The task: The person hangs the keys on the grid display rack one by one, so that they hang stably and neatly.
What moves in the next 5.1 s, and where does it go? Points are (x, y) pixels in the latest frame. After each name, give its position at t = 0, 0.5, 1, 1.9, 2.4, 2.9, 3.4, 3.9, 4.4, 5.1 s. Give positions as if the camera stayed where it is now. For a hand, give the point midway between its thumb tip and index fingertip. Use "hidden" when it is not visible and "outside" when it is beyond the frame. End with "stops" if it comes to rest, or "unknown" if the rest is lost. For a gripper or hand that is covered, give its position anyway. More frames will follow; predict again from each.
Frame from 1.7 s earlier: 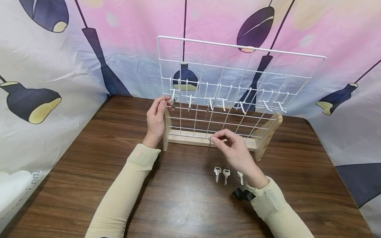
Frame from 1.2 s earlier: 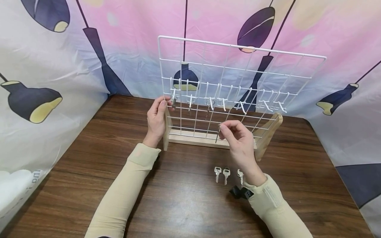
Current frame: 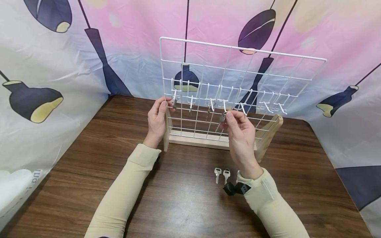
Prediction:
silver key with ring: (217, 174) (217, 174) (217, 174) (217, 174) (217, 174) (217, 173) (217, 173) (217, 169) (222, 150) (243, 125)
right hand: (223, 113) (223, 114) (224, 126) (215, 170) (215, 173) (216, 172) (218, 170) (214, 163) (219, 146) (245, 119)

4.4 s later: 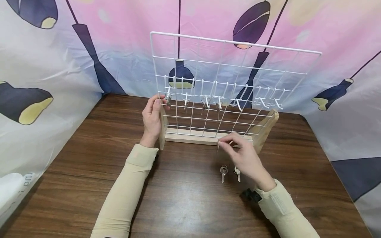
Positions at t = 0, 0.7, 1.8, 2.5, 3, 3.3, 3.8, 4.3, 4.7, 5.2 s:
silver key with ring: (218, 148) (239, 121) (239, 119) (235, 113) stops
right hand: (215, 144) (241, 115) (240, 109) (239, 114) (236, 128) (223, 148) (220, 167) stops

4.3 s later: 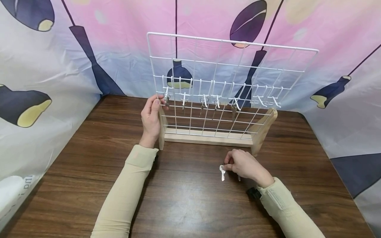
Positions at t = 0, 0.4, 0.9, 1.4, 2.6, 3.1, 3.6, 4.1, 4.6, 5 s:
silver key with ring: (223, 172) (223, 171) (222, 172) (223, 173) (223, 164) (229, 150) (242, 133) (257, 124) (262, 119) (260, 119)
right hand: (219, 167) (218, 166) (218, 165) (220, 165) (221, 157) (228, 144) (243, 129) (259, 116) (264, 110) (261, 111)

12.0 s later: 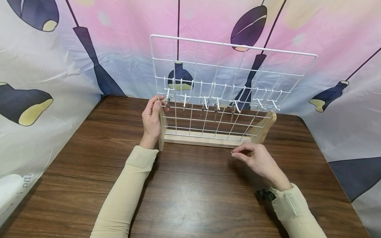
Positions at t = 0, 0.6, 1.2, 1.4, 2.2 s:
silver key with ring: (232, 155) (239, 145) (240, 144) (241, 144) (271, 122)
right hand: (229, 155) (236, 142) (239, 139) (241, 139) (277, 122)

